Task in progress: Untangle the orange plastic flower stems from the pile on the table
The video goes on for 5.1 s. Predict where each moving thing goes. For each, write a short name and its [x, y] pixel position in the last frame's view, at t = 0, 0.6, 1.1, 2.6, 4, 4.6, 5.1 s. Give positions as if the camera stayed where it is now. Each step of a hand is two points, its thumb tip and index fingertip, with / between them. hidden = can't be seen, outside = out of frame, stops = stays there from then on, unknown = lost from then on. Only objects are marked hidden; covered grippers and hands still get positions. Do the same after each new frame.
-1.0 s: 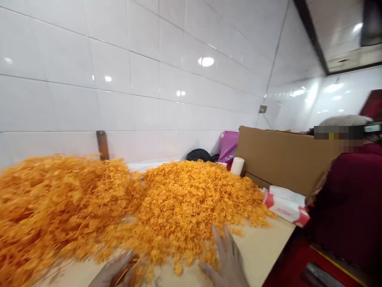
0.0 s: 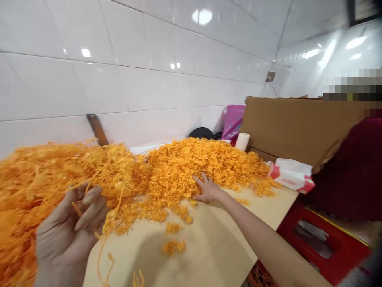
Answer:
orange plastic flower stem: [112, 215] [100, 218] [129, 219] [136, 197] [143, 190] [142, 192] [147, 191]
left hand: [74, 192]/[79, 189] [62, 181]/[73, 179] [127, 189]/[131, 190] [133, 184]/[139, 189] [138, 185]/[136, 197] [129, 184]/[127, 190] [118, 184]/[114, 183]
right hand: [195, 199]/[193, 176] [147, 257]/[141, 233] [158, 202]/[160, 203] [144, 184]/[145, 182] [148, 180]/[154, 177] [152, 177]/[158, 173] [151, 177]/[157, 173]

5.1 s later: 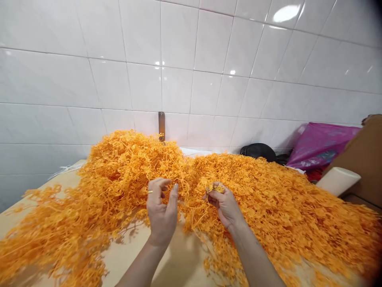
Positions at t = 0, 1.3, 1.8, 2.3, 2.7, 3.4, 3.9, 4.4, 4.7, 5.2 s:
orange plastic flower stem: [200, 206] [197, 217] [203, 233] [201, 230] [204, 234] [203, 236] [194, 227] [195, 233] [192, 236] [189, 229]
left hand: [180, 189]/[175, 186] [200, 199]/[200, 203] [208, 208]/[204, 219] [208, 213]/[203, 219] [210, 212]/[208, 221] [210, 210]/[207, 220] [194, 196]/[191, 197] [192, 194]/[186, 197] [179, 184]/[180, 187] [174, 180]/[180, 186]
right hand: [208, 191]/[213, 188] [199, 194]/[205, 207] [229, 180]/[227, 185] [203, 201]/[204, 206] [231, 178]/[235, 185] [213, 185]/[217, 195] [199, 197]/[201, 206] [225, 179]/[227, 191] [214, 188]/[217, 191] [187, 227]/[196, 240]

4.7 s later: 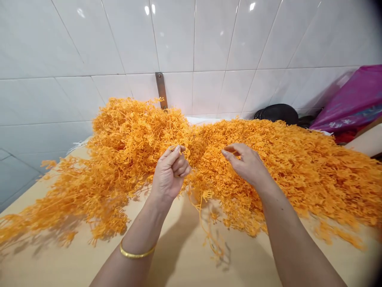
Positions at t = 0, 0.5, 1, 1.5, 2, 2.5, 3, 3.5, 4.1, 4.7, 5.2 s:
orange plastic flower stem: [198, 195] [196, 190] [218, 166] [215, 181] [209, 177] [212, 181] [205, 182] [203, 188] [209, 190] [212, 192] [215, 197]
left hand: [182, 148]/[184, 151] [177, 143]/[184, 150] [206, 160]/[205, 168] [205, 169]/[201, 171] [199, 163]/[187, 164] [195, 161]/[196, 159] [201, 168]/[198, 170] [202, 171]/[199, 172] [213, 173]/[210, 178] [216, 176]/[214, 181] [219, 178]/[219, 186]
right hand: [223, 152]/[226, 155] [194, 188]/[203, 199] [218, 156]/[221, 148] [200, 165]/[204, 170] [208, 167]/[208, 169] [201, 168]/[203, 178] [230, 145]/[228, 150] [202, 171]/[199, 163] [217, 151]/[221, 159] [207, 170]/[205, 168] [229, 146]/[233, 156]

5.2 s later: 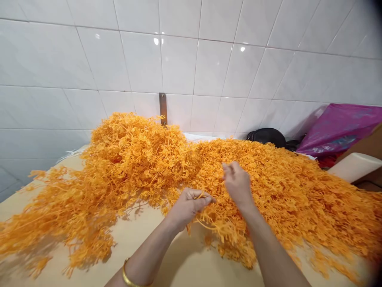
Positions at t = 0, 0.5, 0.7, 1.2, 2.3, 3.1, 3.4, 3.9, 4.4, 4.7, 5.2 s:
orange plastic flower stem: [209, 219] [204, 206] [202, 203] [198, 204] [198, 200] [200, 211] [196, 208] [195, 217] [195, 207] [196, 218] [147, 209]
left hand: [214, 199]/[214, 207] [198, 184]/[198, 178] [195, 182]/[195, 175] [195, 183]/[196, 184] [195, 182]/[195, 185] [194, 182]/[191, 190] [192, 181]/[190, 189] [199, 184]/[196, 192] [193, 181]/[192, 189] [203, 187]/[201, 194] [151, 160]/[153, 171]
right hand: [224, 166]/[228, 176] [227, 162]/[226, 172] [213, 174]/[211, 177] [197, 185]/[210, 192] [199, 190]/[196, 183] [224, 179]/[223, 182] [218, 172]/[213, 173] [217, 167]/[219, 180] [210, 174]/[206, 176] [213, 170]/[217, 183] [224, 166]/[225, 176]

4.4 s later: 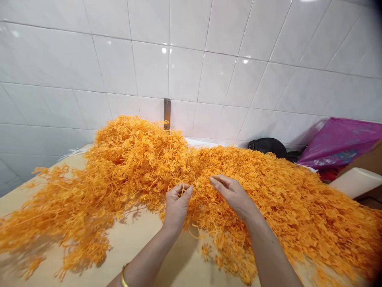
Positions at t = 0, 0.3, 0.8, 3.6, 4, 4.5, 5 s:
orange plastic flower stem: [194, 214] [195, 225] [148, 213] hidden hidden hidden hidden
left hand: [193, 187]/[191, 195] [203, 194]/[201, 200] [154, 164]/[155, 175] [236, 182]/[240, 182] [129, 157]/[128, 151] [159, 168]/[162, 154] [151, 153]/[150, 146]
right hand: [210, 181]/[206, 182] [213, 177]/[217, 190] [225, 174]/[225, 184] [217, 180]/[221, 190] [203, 183]/[211, 193] [188, 165]/[187, 174] [172, 154]/[171, 145]

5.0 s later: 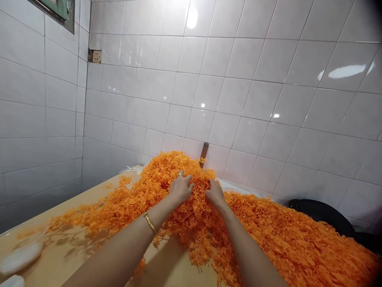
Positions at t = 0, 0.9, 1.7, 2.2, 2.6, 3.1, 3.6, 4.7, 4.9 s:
tangled bunch of orange plastic flower stems: [172, 193] [166, 193] [167, 192] [165, 194] [167, 196] [175, 193] [184, 185] [186, 198] [184, 202]
left hand: [194, 185]/[192, 178] [194, 207]/[195, 201] [172, 127]/[173, 132] [205, 185]/[204, 194] [215, 211]/[221, 209] [188, 210]/[197, 196] [177, 205]/[182, 194] [184, 169]/[186, 167] [193, 162]/[195, 163]
right hand: [208, 190]/[207, 182] [203, 181]/[203, 174] [196, 210]/[197, 198] unknown

